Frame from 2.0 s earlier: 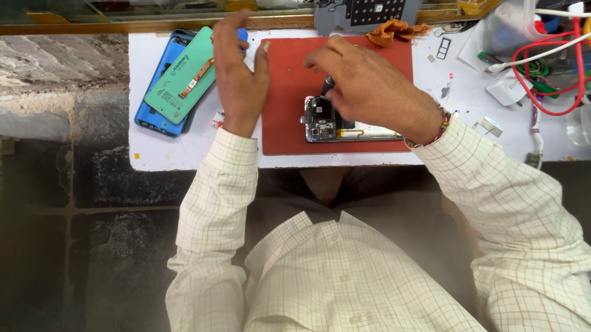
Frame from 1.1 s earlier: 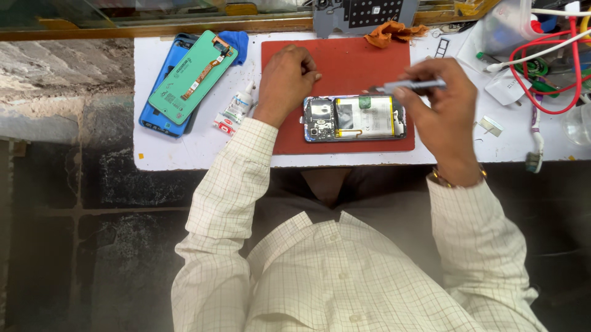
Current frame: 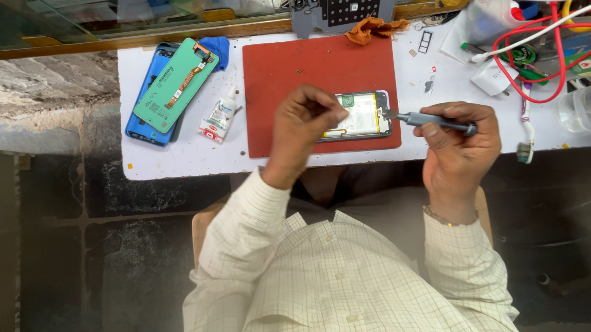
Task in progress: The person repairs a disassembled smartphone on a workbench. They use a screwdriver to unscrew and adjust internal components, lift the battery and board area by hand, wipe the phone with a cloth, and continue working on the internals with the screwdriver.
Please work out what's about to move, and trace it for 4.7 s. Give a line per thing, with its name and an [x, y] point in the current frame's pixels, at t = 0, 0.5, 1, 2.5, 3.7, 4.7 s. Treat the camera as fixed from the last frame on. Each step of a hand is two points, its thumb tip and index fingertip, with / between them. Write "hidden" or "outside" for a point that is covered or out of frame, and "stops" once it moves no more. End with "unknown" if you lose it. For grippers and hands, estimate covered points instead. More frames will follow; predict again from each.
gray precision screwdriver: [430, 121] [420, 128] [419, 131] [411, 128] [396, 122] [398, 124]
left hand: [339, 113]/[326, 104] [360, 124]/[346, 116] [363, 127]/[350, 121] [295, 117]/[288, 110] [366, 143]/[350, 91] [340, 136]/[321, 86]
right hand: [425, 126]/[450, 118] [415, 131]/[439, 122] [413, 137]/[436, 125] [400, 136]/[405, 111] [372, 141]/[386, 98] [384, 132]/[384, 102]

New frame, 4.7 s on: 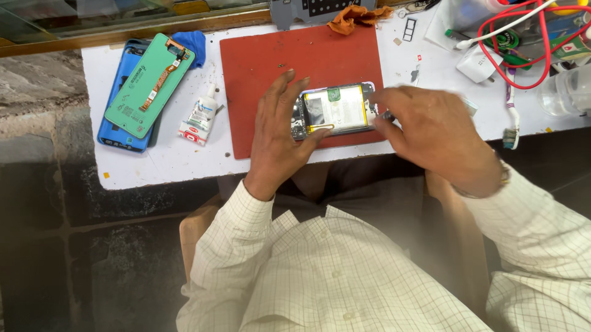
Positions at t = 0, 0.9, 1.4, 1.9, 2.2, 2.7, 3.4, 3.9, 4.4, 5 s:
gray precision screwdriver: [387, 116] [390, 112] [387, 114] [386, 115] [385, 116] [387, 115] [401, 113] [427, 124] [428, 113] [409, 103]
left hand: [328, 131]/[306, 80] [290, 150]/[272, 89] [288, 145]/[270, 93] [288, 144]/[272, 96] [289, 145]/[272, 94] [286, 146]/[267, 107] [274, 94]/[265, 82] [282, 61]/[269, 62] [271, 59]/[262, 57] [342, 91]/[326, 81]
right hand: [372, 125]/[371, 94] [372, 120]/[372, 96] [374, 121]/[376, 99] [374, 125]/[378, 100] [376, 127]/[373, 104] [372, 121]/[378, 104] [387, 120]/[392, 103] [415, 129]/[427, 113] [415, 117]/[432, 104] [403, 108]/[425, 98]

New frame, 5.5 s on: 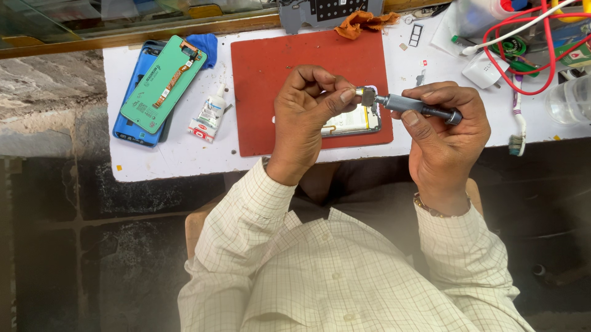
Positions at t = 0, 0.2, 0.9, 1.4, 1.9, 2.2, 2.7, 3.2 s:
gray precision screwdriver: [412, 105] [413, 106] [422, 102] [410, 93] [404, 99] [401, 98] [395, 97] [389, 95]
left hand: [346, 91]/[331, 81] [344, 92]/[330, 80] [338, 99]/[332, 91] [270, 99]/[265, 97] [272, 102]/[267, 99] [273, 102]/[267, 99] [302, 109]/[285, 94] [356, 87]/[316, 18]
right hand: [406, 112]/[428, 103] [404, 116]/[429, 105] [412, 108]/[441, 88] [399, 101]/[408, 76] [394, 108]/[398, 84] [389, 109]/[394, 85] [366, 105]/[379, 89] [367, 107]/[381, 70]

